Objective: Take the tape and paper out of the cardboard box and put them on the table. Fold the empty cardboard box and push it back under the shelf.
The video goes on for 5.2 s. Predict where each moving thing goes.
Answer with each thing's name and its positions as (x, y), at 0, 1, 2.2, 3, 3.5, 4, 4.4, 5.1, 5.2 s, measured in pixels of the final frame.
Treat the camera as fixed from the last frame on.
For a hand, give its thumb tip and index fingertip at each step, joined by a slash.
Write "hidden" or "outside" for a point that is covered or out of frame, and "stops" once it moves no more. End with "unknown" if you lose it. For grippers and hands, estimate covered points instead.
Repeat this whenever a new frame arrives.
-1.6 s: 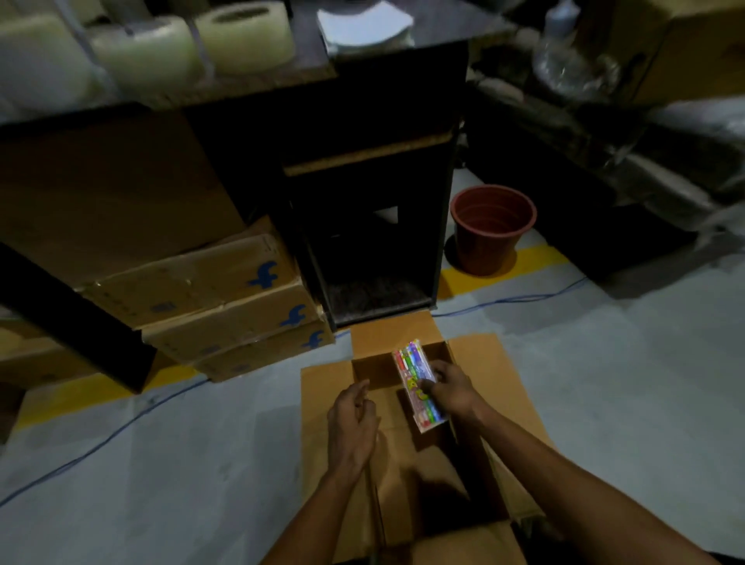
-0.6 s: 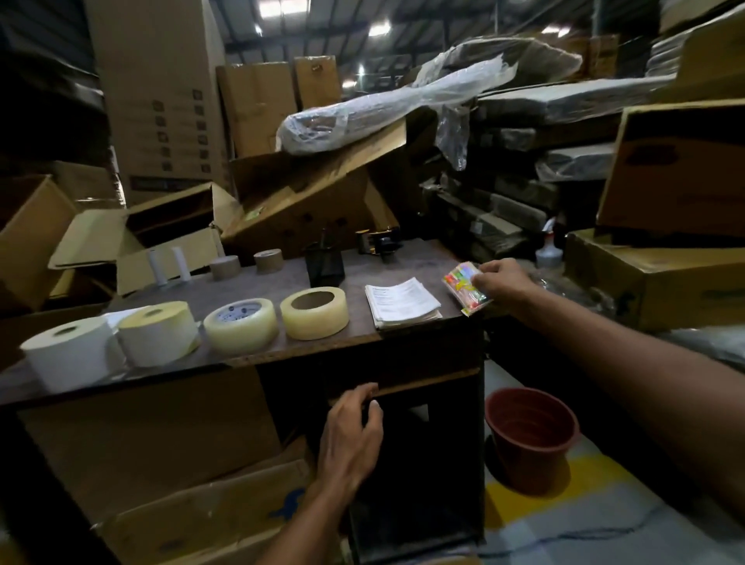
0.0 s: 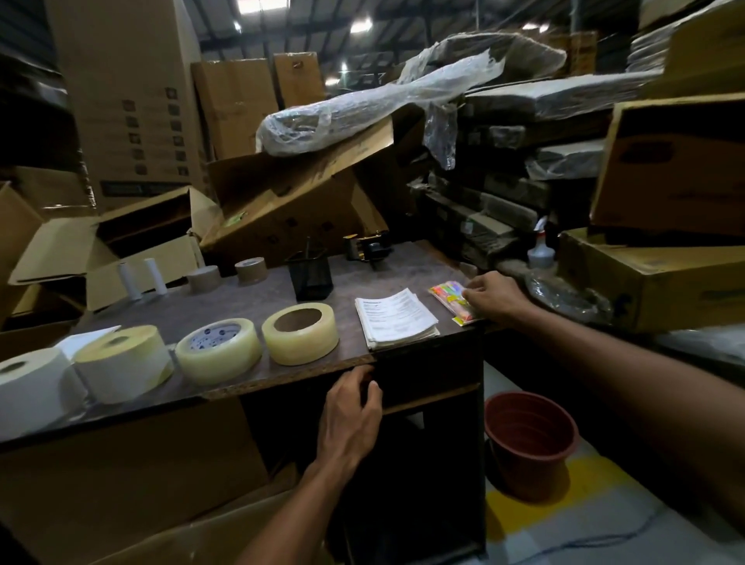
left hand: (374, 379)/(374, 362) (376, 455)/(376, 428) outside outside outside outside outside outside outside
right hand: (467, 291)/(465, 292) (450, 426)/(438, 411) outside outside outside outside outside outside outside

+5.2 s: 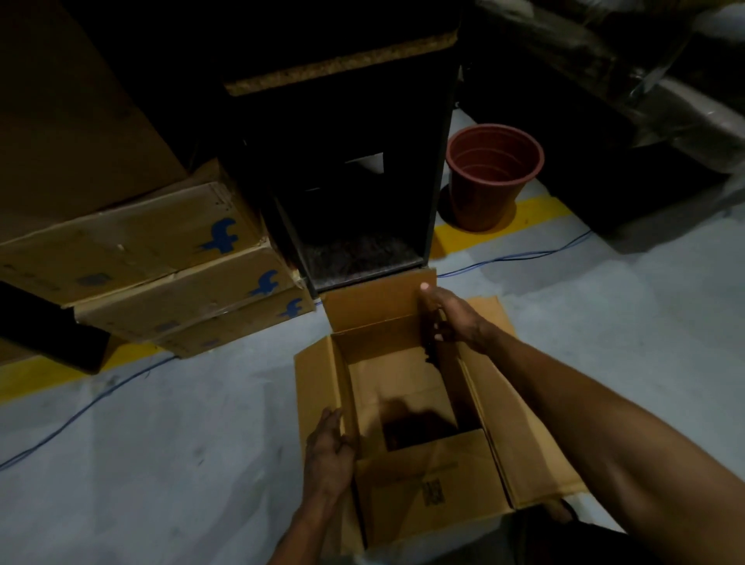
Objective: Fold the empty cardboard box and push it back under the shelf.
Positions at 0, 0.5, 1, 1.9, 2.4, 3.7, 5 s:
small cardboard box: (410, 417) (411, 423) (412, 419) (436, 419) (411, 420) (382, 293) (366, 241)
left hand: (344, 440)/(340, 407) (325, 435)/(290, 413) (319, 425)/(285, 411) (407, 493)/(394, 433) (399, 493)/(389, 433) (389, 343)/(355, 289) (358, 291)/(350, 249)
right hand: (424, 289)/(426, 293) (456, 382)/(442, 339) (480, 401)/(476, 346) (498, 374)/(514, 337) (443, 454)/(430, 412) (410, 317)/(415, 268) (388, 293)/(391, 243)

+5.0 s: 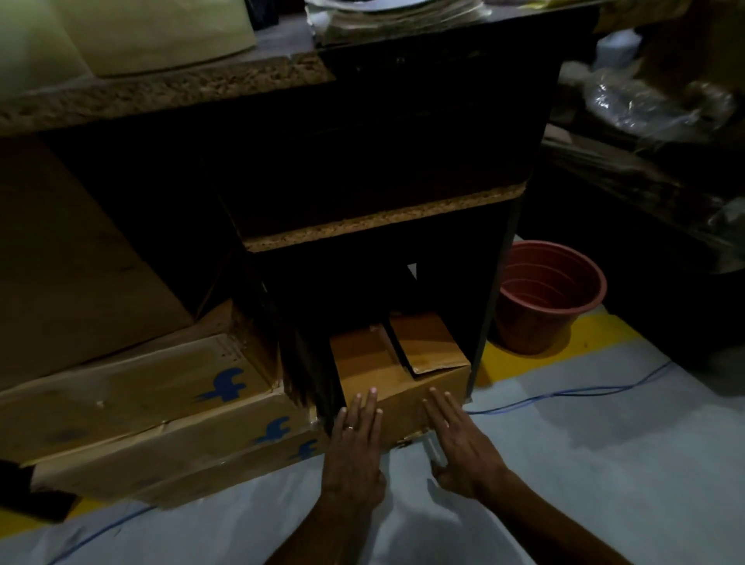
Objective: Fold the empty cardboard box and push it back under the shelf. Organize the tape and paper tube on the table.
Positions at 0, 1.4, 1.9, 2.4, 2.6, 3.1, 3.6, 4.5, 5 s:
left hand: (389, 459)/(381, 400) (400, 518)/(397, 488) outside/(380, 557) outside outside unknown
right hand: (428, 463)/(432, 394) (436, 520)/(432, 484) outside/(425, 530) outside/(403, 540) outside/(384, 532) unknown

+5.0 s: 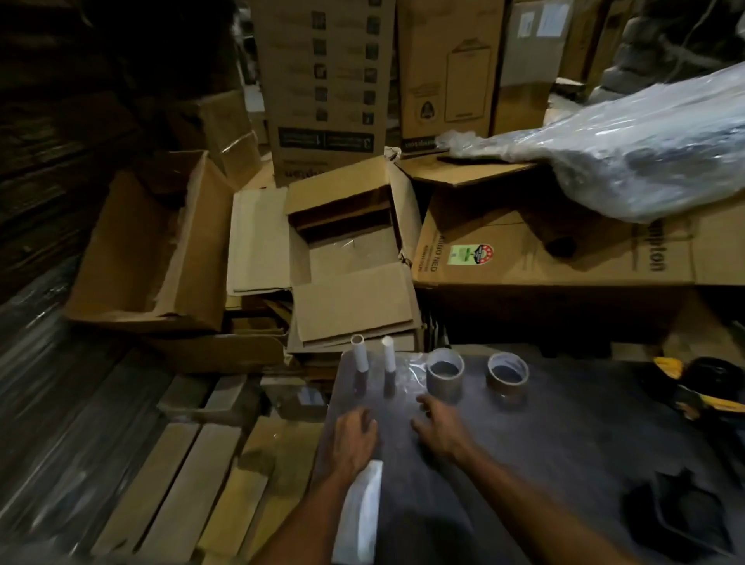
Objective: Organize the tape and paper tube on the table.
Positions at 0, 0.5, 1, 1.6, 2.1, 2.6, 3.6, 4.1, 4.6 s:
wider paper tube: (360, 353) (362, 353) (381, 397) (447, 520) (458, 563) stops
narrow white paper tube: (389, 354) (391, 351) (417, 400) (496, 531) outside stops
thin brown tape roll: (445, 372) (445, 372) (445, 372) (445, 372) (445, 372) (445, 372) (451, 376) (458, 449) (465, 495)
thin brown tape roll: (508, 375) (508, 375) (508, 375) (508, 375) (508, 375) (508, 375) (503, 378) (498, 466) (509, 517)
left hand: (375, 425)/(373, 417) (366, 364)/(353, 345) (388, 408)/(382, 398) (460, 532)/(442, 536) outside (430, 490)/(429, 469) (469, 385)/(455, 356) (480, 467)/(462, 424) (493, 524)/(471, 470)
right hand: (414, 420)/(417, 402) (370, 362)/(381, 352) (407, 408)/(415, 414) (491, 545)/(503, 558) outside/(489, 548) (534, 535)/(515, 506) (493, 386)/(499, 356) (497, 493)/(492, 446) (514, 561)/(501, 488)

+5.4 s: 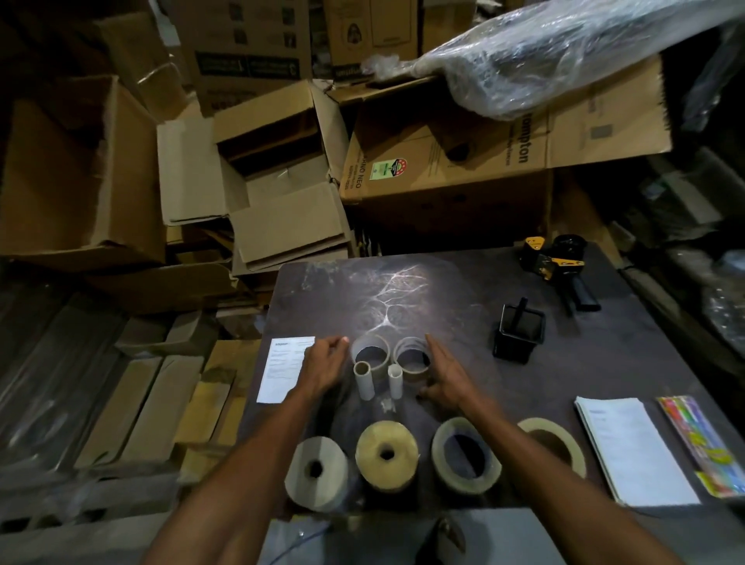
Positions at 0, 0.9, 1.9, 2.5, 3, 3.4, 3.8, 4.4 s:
white label roll: (318, 473) (333, 462) (273, 353) (292, 292) (304, 270) (309, 272) (310, 269) (301, 263)
yellow label roll: (388, 456) (384, 454) (317, 364) (340, 281) (343, 265) (343, 268) (343, 268) (343, 260)
left hand: (345, 338)/(347, 344) (338, 513)/(335, 436) (277, 375)/(265, 324) (299, 294)/(287, 261) (310, 266)/(301, 241) (316, 267)/(307, 244) (315, 269)/(306, 241) (310, 270)/(299, 248)
right hand: (417, 392)/(433, 331) (368, 499)/(361, 426) (302, 396)/(284, 335) (330, 291)/(320, 249) (329, 269)/(328, 237) (334, 269)/(330, 241) (335, 275)/(331, 242) (334, 277)/(343, 235)

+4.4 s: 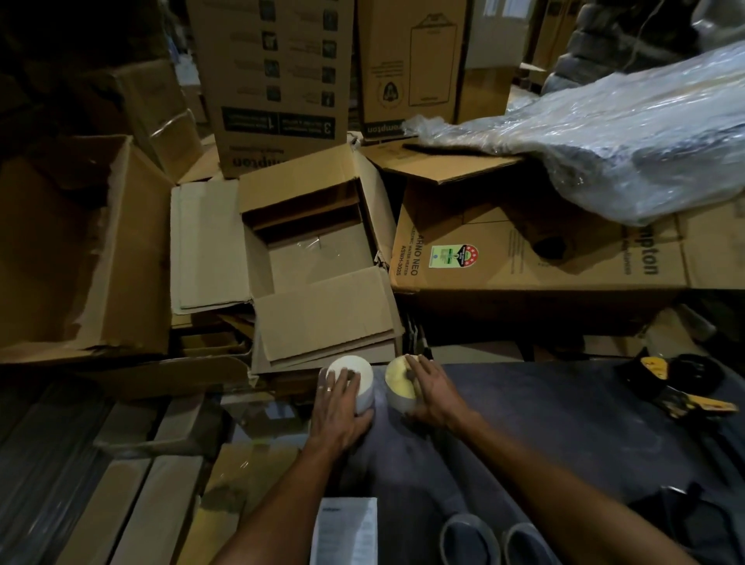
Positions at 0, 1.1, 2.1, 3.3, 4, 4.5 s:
clear tape roll with printed core: outside outside outside (533, 419) (480, 385) (481, 383)
yellowish clear tape roll: outside outside outside (648, 430) (550, 379) (548, 384)
left hand: (371, 407)/(352, 370) outside/(575, 556) outside (587, 459)/(543, 383) (517, 396)/(482, 353) (519, 393)/(481, 350)
right hand: (403, 416)/(410, 353) outside/(646, 563) outside (640, 466)/(603, 377) (543, 403)/(523, 347) (543, 412)/(519, 354)

